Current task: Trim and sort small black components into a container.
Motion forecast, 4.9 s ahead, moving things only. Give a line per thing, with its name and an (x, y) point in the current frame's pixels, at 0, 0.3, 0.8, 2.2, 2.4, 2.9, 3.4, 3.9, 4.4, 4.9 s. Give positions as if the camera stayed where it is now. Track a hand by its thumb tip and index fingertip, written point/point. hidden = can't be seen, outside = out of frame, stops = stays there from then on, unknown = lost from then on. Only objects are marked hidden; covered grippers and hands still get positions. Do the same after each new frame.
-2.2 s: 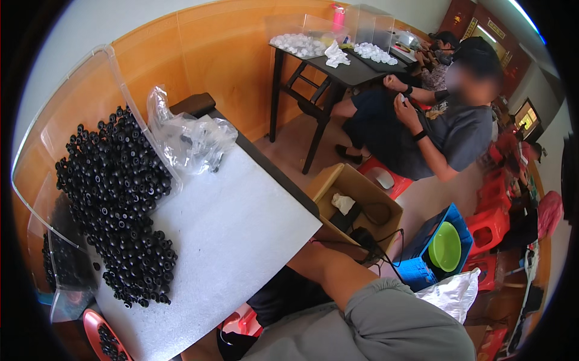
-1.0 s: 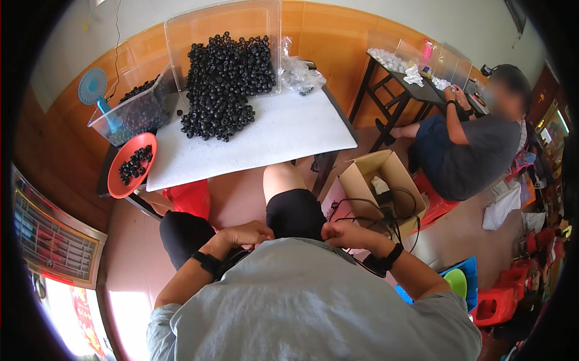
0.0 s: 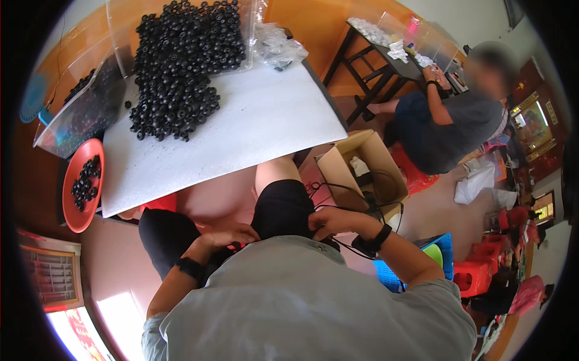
small trimming knife: hidden hidden hidden (288, 171) hidden hidden hidden hidden hidden (276, 194)
left hand: (252, 242)/(258, 242) (243, 228)/(250, 224) (239, 221)/(246, 217) (254, 204)/(255, 202) (252, 209)/(253, 206) (253, 186)/(253, 180) (248, 203)/(250, 199) (248, 211)/(247, 210) (242, 205)/(241, 205) (190, 170)/(184, 162)
right hand: (315, 242)/(314, 232) (298, 198)/(300, 191) (289, 190)/(294, 187) (288, 189)/(293, 182) (276, 166)/(280, 161) (270, 193)/(272, 190) (293, 179)/(289, 171) (276, 142)/(279, 139) (274, 148)/(278, 145) (282, 197)/(292, 201)

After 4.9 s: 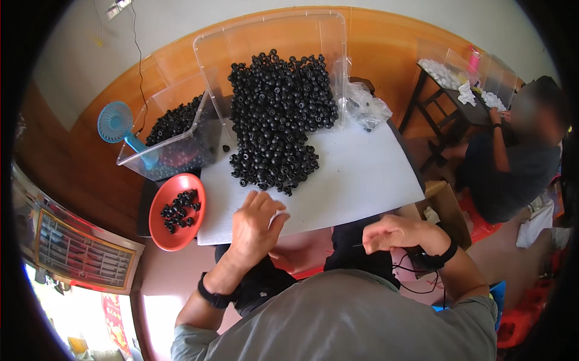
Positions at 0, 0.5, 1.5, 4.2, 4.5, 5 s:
small trimming knife: (360, 245) (341, 195) (304, 196) (315, 186) (319, 186) hidden
left hand: (288, 218)/(284, 211) (279, 186)/(279, 187) (280, 197)/(275, 193) (419, 317)/(439, 234) (119, 253)/(106, 137) (54, 248)/(54, 185)
right hand: (366, 250)/(372, 252) (346, 198)/(366, 189) (307, 195)/(321, 191) (327, 189)/(328, 184) (323, 187)/(327, 185) (329, 195)/(334, 191)

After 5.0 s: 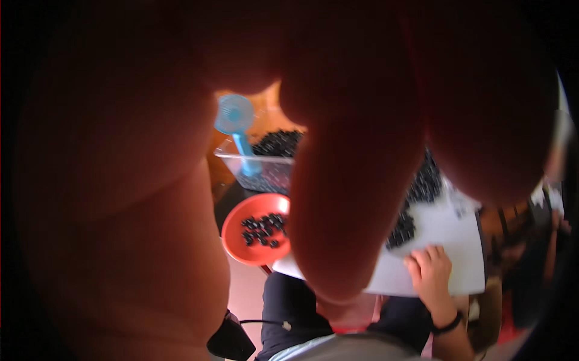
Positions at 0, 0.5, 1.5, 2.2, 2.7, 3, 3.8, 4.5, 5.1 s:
small trimming knife: hidden hidden (396, 254) (386, 246) (383, 253) (375, 265) (404, 246) stops
small black plastic component: (366, 244) (366, 244) (355, 246) (358, 249) (356, 252) (356, 253) hidden hidden hidden
left hand: (129, 202)/(164, 131) (424, 178)/(317, 38) (361, 249)/(364, 242) (363, 249)/(371, 239) (364, 252)/(375, 242) (364, 252)/(374, 245) (374, 248)/(380, 239) (378, 256)/(385, 246) (376, 255)/(385, 246)
right hand: (407, 261)/(413, 258) (404, 250)/(408, 248) (402, 256)/(410, 258) (390, 251)/(397, 254) (387, 257)/(397, 258) (381, 264)/(393, 263) (411, 248)/(418, 250) (415, 250)/(423, 249) (418, 252)/(419, 247)

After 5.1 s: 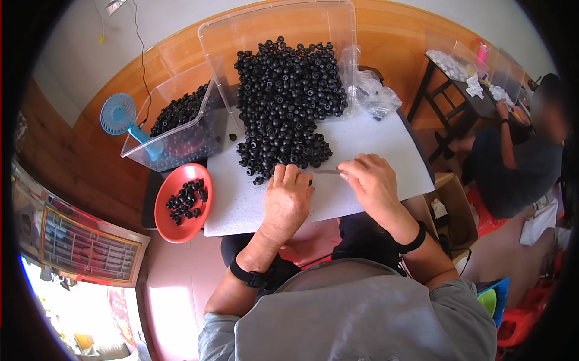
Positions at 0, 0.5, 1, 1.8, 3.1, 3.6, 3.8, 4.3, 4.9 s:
small trimming knife: (333, 171) (306, 181) (305, 184) (304, 187) (301, 179) (295, 188) (294, 187) (297, 192) (283, 178)
small black plastic component: (309, 182) (292, 189) (290, 190) (280, 193) hidden hidden hidden hidden hidden
small black plastic component: (259, 180) (259, 180) (259, 180) (259, 180) (266, 185) (283, 194) stops
left hand: (304, 188)/(309, 176) (288, 190)/(295, 178) (288, 192)/(296, 178) (275, 195)/(282, 181) (266, 188)/(268, 180) (279, 196)/(286, 180) (279, 197)/(286, 180) (277, 194)/(284, 182) (280, 199)/(286, 187)
right hand: (345, 172)/(344, 168) (313, 180)/(326, 183) (311, 183)/(326, 184) (311, 185)/(325, 186) (307, 181)/(314, 180) (298, 187)/(315, 189) (298, 188)/(315, 189) (300, 194)/(316, 193) (280, 189)/(302, 185)

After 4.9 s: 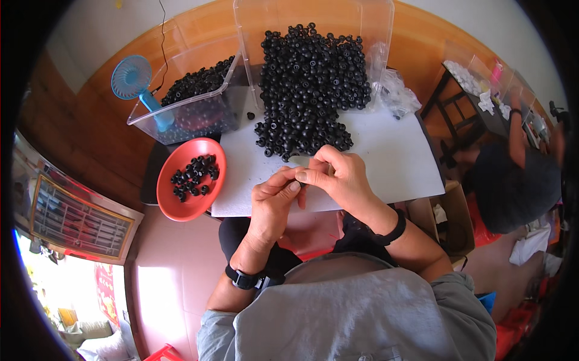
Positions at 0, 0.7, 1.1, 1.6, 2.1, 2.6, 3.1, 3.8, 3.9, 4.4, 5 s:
small trimming knife: (304, 162) (334, 166) hidden hidden hidden (324, 163) (315, 170) (304, 186) (310, 176) (306, 175) (304, 184)
left hand: (298, 184)/(305, 172) (283, 149)/(279, 141) (253, 170)/(255, 167) (263, 164)/(257, 159) (261, 172)/(257, 166) (283, 178)/(290, 165) (293, 177)/(301, 162) (289, 176)/(297, 165) (288, 176)/(297, 165) (289, 178)/(298, 165) (202, 174)/(203, 161)
right hand: (301, 173)/(322, 172) (337, 169)/(355, 169) (316, 173)/(328, 169) (312, 170)/(324, 162) (308, 173)/(321, 164) (327, 166)/(342, 169) (319, 171)/(332, 173) (309, 183)/(325, 181) (314, 176)/(329, 177) (310, 178)/(327, 176) (310, 184)/(326, 181)

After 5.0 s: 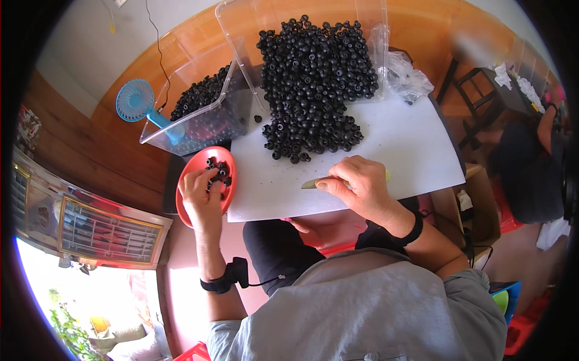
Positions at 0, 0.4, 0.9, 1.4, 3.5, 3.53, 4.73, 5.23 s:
small trimming knife: (315, 184) (315, 185) (300, 186) (296, 186) (332, 169) (332, 169) (333, 171) (332, 175)
small black plastic component: hidden hidden hidden (254, 169) (319, 177) stops
left hand: (216, 182)/(215, 170) (278, 159)/(272, 153) (262, 170)/(263, 167) (249, 168)/(249, 165) (314, 177)/(323, 164) stops
right hand: (320, 183)/(336, 179) (321, 184)/(339, 181) (305, 188)/(322, 183) (303, 187)/(321, 181) (336, 170)/(353, 170) (336, 170)/(354, 170) (338, 172)/(355, 172) (338, 176)/(354, 174)

